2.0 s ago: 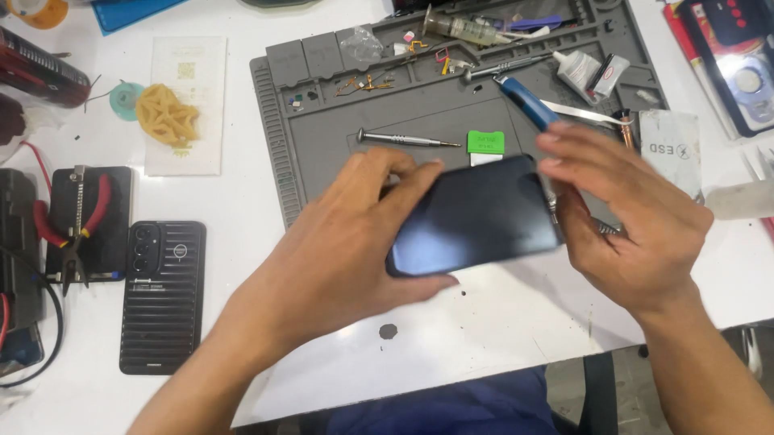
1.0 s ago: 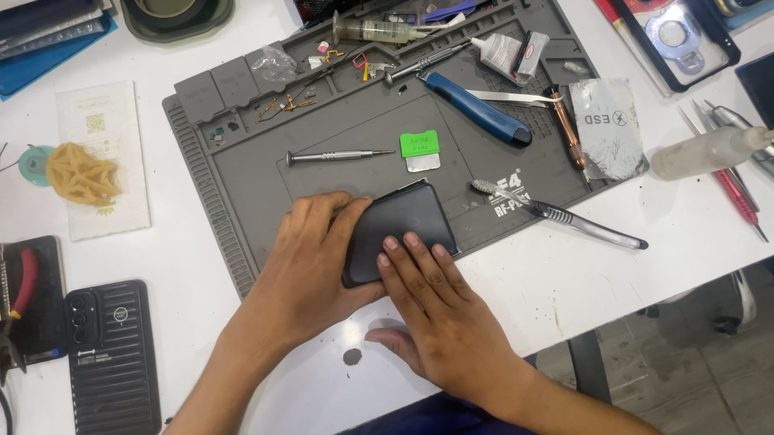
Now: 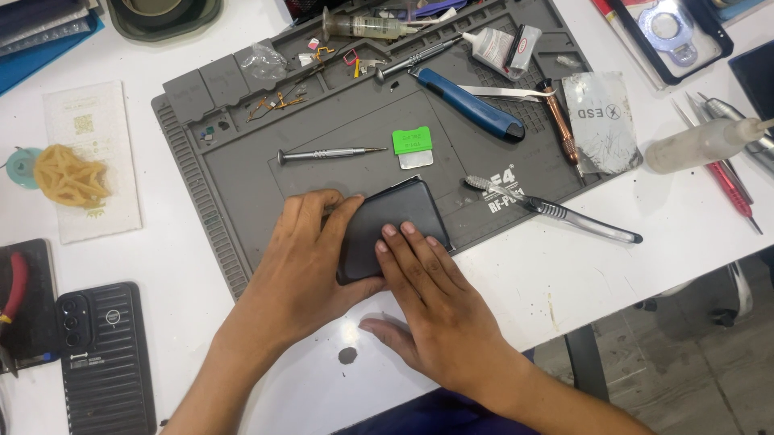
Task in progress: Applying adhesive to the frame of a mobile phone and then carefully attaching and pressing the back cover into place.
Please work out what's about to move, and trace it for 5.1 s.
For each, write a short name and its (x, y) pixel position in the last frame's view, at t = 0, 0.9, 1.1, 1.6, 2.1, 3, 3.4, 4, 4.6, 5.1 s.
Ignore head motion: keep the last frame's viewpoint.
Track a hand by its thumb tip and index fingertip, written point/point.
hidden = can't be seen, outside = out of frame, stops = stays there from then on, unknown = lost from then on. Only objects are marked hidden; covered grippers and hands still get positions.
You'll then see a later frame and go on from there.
dark blue smartphone: (375, 236) (365, 237) (369, 236) (352, 246) (350, 249) (338, 192) (321, 205) (292, 226) (310, 238) (296, 227)
left hand: (390, 282)/(362, 201) (390, 279)/(359, 198) (385, 270)/(358, 197) (310, 295)/(306, 263) (306, 300)/(304, 271) (274, 237)/(215, 161) (328, 228)/(353, 207) (305, 249)/(324, 227) (317, 263)/(338, 232) (311, 254)/(320, 222)
right hand: (357, 323)/(380, 247) (395, 264)/(396, 216) (409, 255)/(401, 219) (421, 249)/(397, 227) (386, 286)/(373, 247) (387, 210)/(366, 194) (361, 240)/(351, 217) (352, 272)/(354, 209) (553, 265)/(549, 223) outside

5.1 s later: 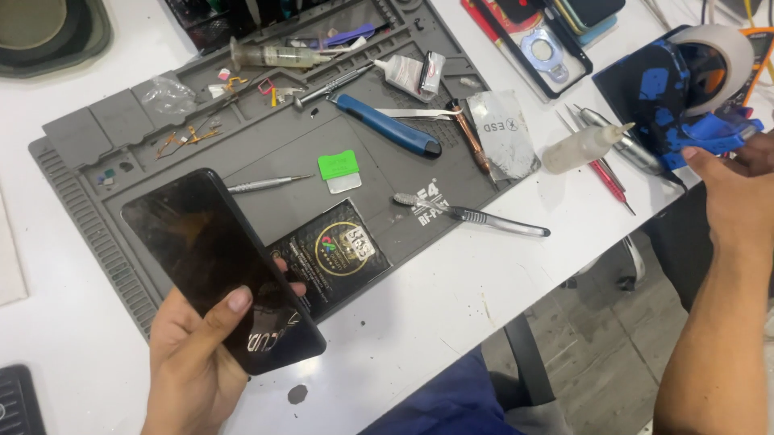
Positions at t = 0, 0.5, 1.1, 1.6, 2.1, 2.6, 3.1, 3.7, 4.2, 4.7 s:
dark blue smartphone: (224, 268) (229, 277) (239, 276) (269, 304) (262, 313) (261, 313) (259, 307) (201, 297) (187, 313) (214, 322)
left hand: (244, 295)/(251, 259) (245, 304)/(254, 261) (246, 304)/(263, 278) (271, 322)/(290, 278) (261, 333)/(286, 281) (259, 330)/(282, 276) (257, 332)/(270, 280) (229, 330)/(207, 277) (240, 343)/(240, 308) (195, 317)/(200, 261)
right hand: (689, 151)/(749, 123) (722, 109)/(717, 112) (724, 154)/(720, 152) unknown

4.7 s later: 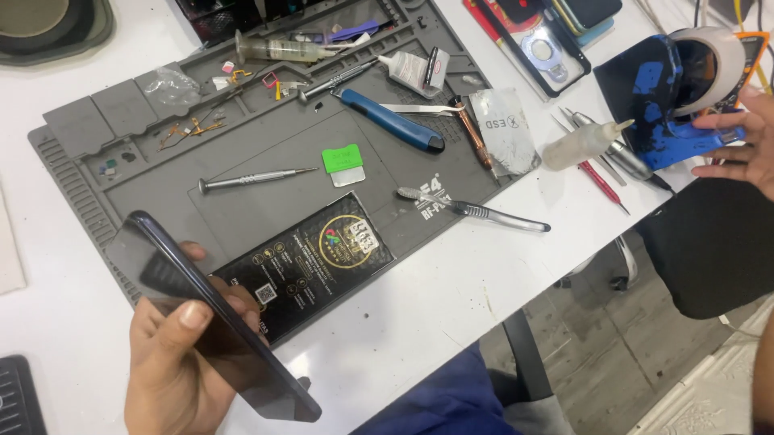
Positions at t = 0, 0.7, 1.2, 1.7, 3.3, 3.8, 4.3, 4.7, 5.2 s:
dark blue smartphone: (215, 314) (222, 317) (224, 322) (225, 324) (239, 334) (275, 358) (269, 368) (271, 370) (270, 362)
left hand: (197, 308)/(200, 254) (203, 305)/(211, 246) (207, 307)/(212, 244) (206, 309)/(211, 246) (226, 320)/(235, 245) (273, 333)/(295, 245) (280, 343)/(294, 285) (279, 347)/(294, 280) (274, 349)/(284, 264)
right hand: (738, 83)/(697, 119) (740, 113)/(728, 108) (725, 62)/(700, 114) (715, 69)/(685, 114) (731, 154)/(716, 151) (413, 364)/(417, 377) (304, 404)/(325, 399) (300, 408)/(323, 400) (311, 412)/(334, 381)

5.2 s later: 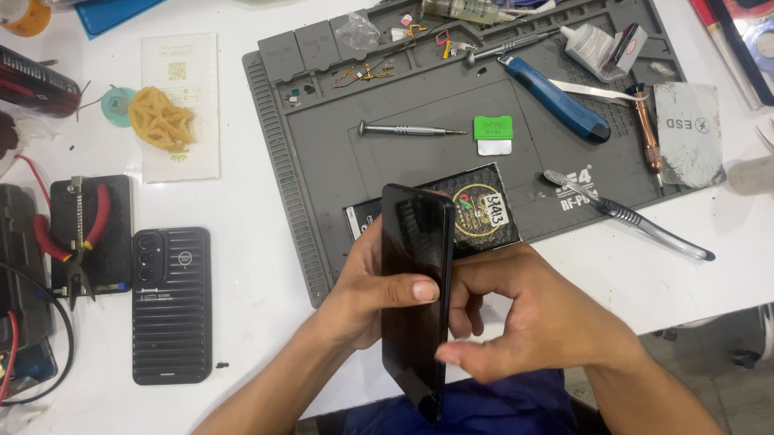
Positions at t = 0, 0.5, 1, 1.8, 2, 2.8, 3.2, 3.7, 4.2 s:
dark blue smartphone: (416, 298) (391, 272) (398, 280) (373, 283) (386, 283) (394, 289) (400, 287) (400, 288) (429, 318)
left hand: (432, 287)/(439, 216) (418, 269)/(385, 222) (404, 291)/(405, 220) (332, 226)/(346, 199) (355, 253)/(369, 222) (361, 252)/(375, 226) (368, 251)/(382, 225) (370, 251)/(384, 226) (430, 274)/(439, 258)
right hand: (441, 355)/(469, 335) (452, 325)/(456, 303) (434, 341)/(431, 311) outside outside outside outside outside (682, 308)/(636, 305)

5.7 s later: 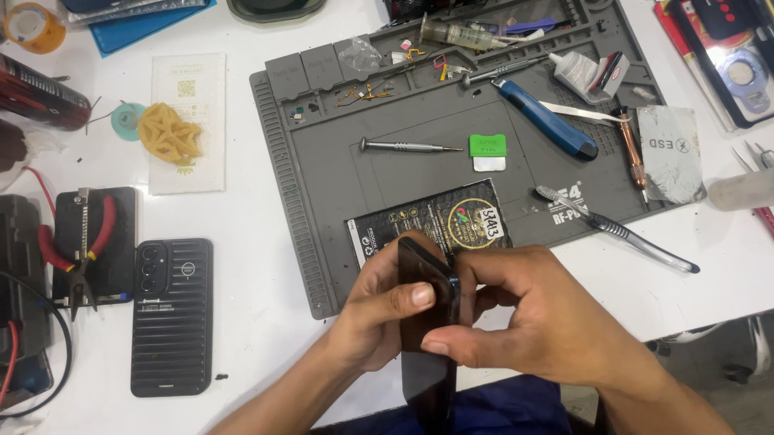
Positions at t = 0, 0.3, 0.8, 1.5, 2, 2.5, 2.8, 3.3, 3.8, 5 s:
dark blue smartphone: (428, 332) (413, 327) (417, 317) (403, 309) (396, 291) (388, 289) (381, 280) (486, 302) (442, 312) (438, 327)
left hand: (429, 291)/(433, 277) (400, 303)/(407, 275) (401, 311)/(404, 279) (384, 294)/(383, 266) (381, 267)/(376, 246) (361, 250)/(363, 245) (322, 220)/(333, 211) (472, 332)/(486, 268) (447, 323)/(448, 311) (448, 310)/(448, 284)
right hand: (429, 341)/(475, 327) (445, 350)/(454, 327) (433, 353)/(441, 319) (416, 374)/(420, 301) (370, 361)/(420, 273) (379, 350)/(414, 274) (419, 365)/(446, 288) (487, 254)/(501, 182) outside outside

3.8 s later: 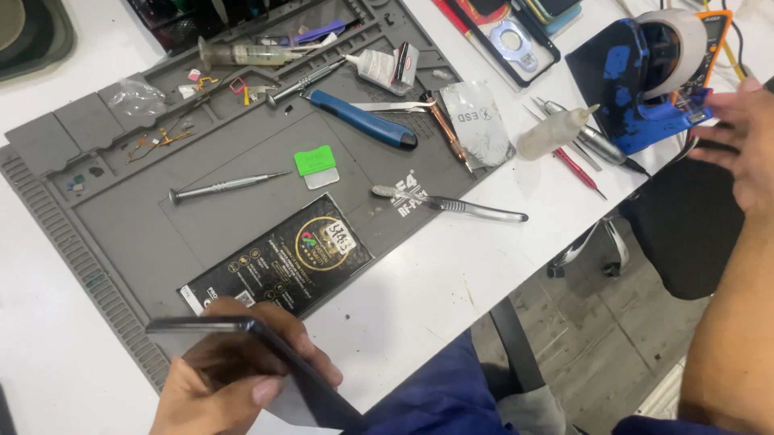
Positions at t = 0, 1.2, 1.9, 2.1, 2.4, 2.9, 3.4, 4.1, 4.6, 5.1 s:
dark blue smartphone: (276, 369) (294, 376) (282, 385) (283, 384) (287, 388) (280, 371) (262, 377) (255, 375) (267, 345) (256, 333)
left hand: (277, 382)/(288, 362) (294, 357)/(302, 322) (292, 359)/(313, 316) (291, 360)/(314, 317) (283, 367)/(300, 320) (265, 372)/(273, 328) (216, 382)/(227, 351) (214, 371)/(219, 329) (207, 320)/(226, 297) (238, 329)/(263, 302)
right hand: (751, 93)/(730, 94) (650, 207)/(609, 207) (301, 338)/(329, 346) (300, 334)/(333, 343) (294, 385)/(325, 355) (300, 381)/(315, 317) (297, 393)/(346, 358) (275, 366)/(242, 331) (298, 354)/(297, 329) unknown

